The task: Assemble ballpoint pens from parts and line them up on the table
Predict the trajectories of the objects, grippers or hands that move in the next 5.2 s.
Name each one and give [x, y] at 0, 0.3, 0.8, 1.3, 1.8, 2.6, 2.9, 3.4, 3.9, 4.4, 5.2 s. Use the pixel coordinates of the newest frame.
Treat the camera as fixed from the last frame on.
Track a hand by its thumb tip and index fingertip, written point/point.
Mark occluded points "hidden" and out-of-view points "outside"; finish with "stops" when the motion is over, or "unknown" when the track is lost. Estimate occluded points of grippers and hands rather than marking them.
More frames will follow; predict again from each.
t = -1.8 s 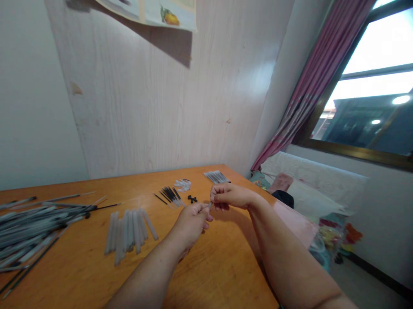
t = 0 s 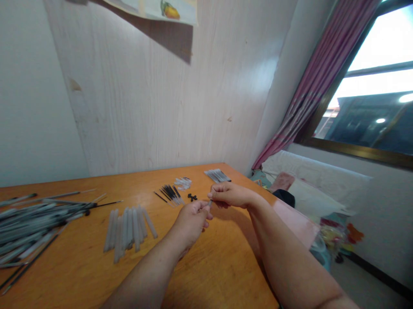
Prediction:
translucent pen with black end cap: [206, 205] [207, 204] [205, 204] [206, 204] [205, 203] [203, 203] [203, 203] [203, 204] [200, 203] [198, 202] [163, 199]
left hand: [211, 207]/[213, 211] [212, 205]/[211, 211] [210, 204]/[211, 210] [210, 204]/[210, 211] [208, 205]/[210, 210] [205, 203]/[208, 211] [206, 204]/[208, 209] [205, 206]/[208, 213] [203, 207]/[205, 211] [201, 206]/[203, 210] [165, 184]/[166, 187]
right hand: [208, 198]/[217, 203] [206, 193]/[218, 204] [208, 197]/[212, 200] [206, 189]/[216, 201] [206, 197]/[212, 201] [207, 193]/[208, 198] [205, 196]/[212, 199] [204, 198]/[213, 203] [201, 194]/[211, 200] [199, 193]/[209, 199] [195, 194]/[200, 197]

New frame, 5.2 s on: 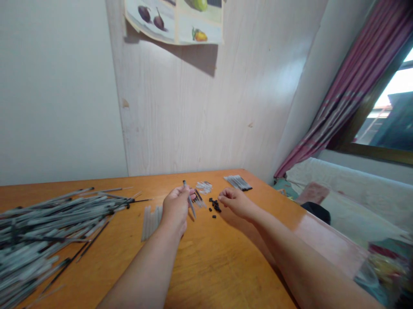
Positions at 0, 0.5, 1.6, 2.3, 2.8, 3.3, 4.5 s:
translucent pen with black end cap: [189, 199] [184, 197] [182, 197] [185, 196] [191, 193] [192, 193] [197, 194]
small clear pen tip: hidden hidden hidden [208, 188] [212, 200] [211, 205] [215, 204]
left hand: [191, 186]/[191, 188] [184, 184]/[184, 186] [182, 185]/[184, 187] [183, 184]/[185, 186] [187, 183]/[188, 185] [186, 183]/[186, 185] [193, 185]/[191, 185]
right hand: [217, 198]/[222, 201] [207, 194]/[207, 194] [203, 194]/[204, 195] [208, 192]/[210, 195] [218, 198]/[218, 195] [216, 206]/[217, 206] [214, 206]/[215, 204]

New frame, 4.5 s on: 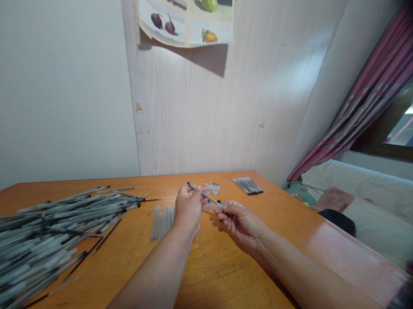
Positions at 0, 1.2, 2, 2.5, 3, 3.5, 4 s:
translucent pen with black end cap: [205, 196] [206, 194] [208, 192] [208, 190] [208, 192] [215, 197] [223, 202]
left hand: [201, 186]/[199, 187] [204, 189]/[204, 189] [206, 186]/[205, 187] [213, 188]/[212, 187] [212, 187]/[210, 187] [219, 199]/[223, 194] [212, 206]/[221, 200]
right hand: [222, 209]/[224, 207] [227, 202]/[230, 203] [227, 200]/[230, 201] [224, 202]/[225, 205] [229, 199]/[229, 204] [234, 195]/[234, 201] [233, 204]/[234, 208]

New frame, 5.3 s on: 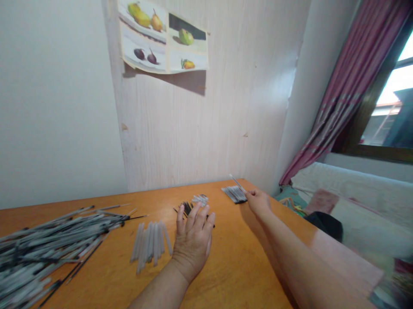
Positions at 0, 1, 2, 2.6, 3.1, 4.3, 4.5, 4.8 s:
translucent pen with black end cap: [238, 184] [241, 192] stops
left hand: [212, 229]/[216, 217] [209, 229]/[214, 219] [209, 229]/[213, 220] [209, 229]/[213, 220] [209, 228]/[213, 221] [175, 205]/[175, 196] [150, 208]/[149, 200] [136, 224]/[136, 217]
right hand: [247, 194]/[248, 200] [247, 198]/[247, 202] [246, 200]/[246, 205] [248, 199]/[247, 203] [248, 196]/[246, 199] [223, 206]/[222, 208] stops

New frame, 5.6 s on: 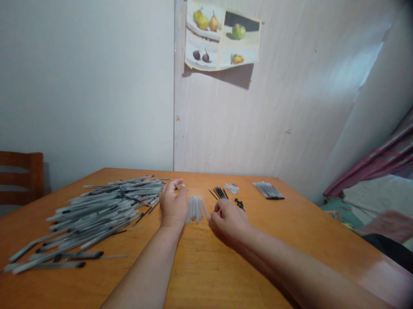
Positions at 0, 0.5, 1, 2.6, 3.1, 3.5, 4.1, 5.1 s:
translucent pen barrel: [205, 210] [205, 209] [208, 207] [192, 196] [190, 198] [191, 198] [195, 203] [204, 203]
left hand: [183, 185]/[182, 182] [184, 186]/[186, 183] [186, 188]/[186, 184] [196, 188]/[196, 189] [194, 187]/[195, 188] [194, 188]/[195, 189] [201, 192]/[200, 194] [204, 193]/[205, 192]
right hand: [216, 212]/[218, 214] [209, 217]/[214, 217] [214, 213]/[217, 216] unknown

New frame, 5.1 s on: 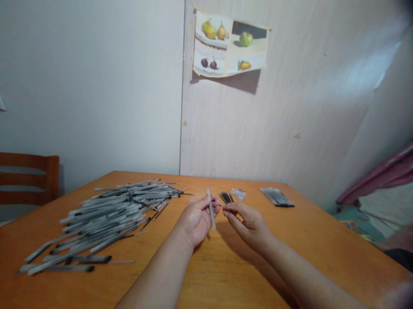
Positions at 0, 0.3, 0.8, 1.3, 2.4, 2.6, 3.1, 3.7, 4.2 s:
translucent pen barrel: [211, 209] [216, 214] [223, 215] [225, 216] [228, 222] [227, 221] [223, 227] [221, 225] [220, 224]
thin black ink refill: [223, 207] [239, 192] [248, 196] [247, 197] [244, 203] [240, 206] [225, 225] [221, 225] [220, 224]
left hand: [211, 199]/[213, 198] [220, 204]/[221, 204] [232, 216]/[229, 217] [232, 219]/[231, 221] [236, 224]/[235, 225] [236, 221]/[234, 224] [235, 218]/[233, 219] [233, 213]/[232, 214] [229, 212]/[230, 213]
right hand: [228, 215]/[223, 212] [252, 193]/[251, 193] [265, 185]/[266, 184] [260, 187]/[261, 185] [256, 189]/[260, 186] [253, 191]/[255, 189] [236, 204]/[234, 210] [235, 210]/[227, 199] [252, 203]/[247, 202]

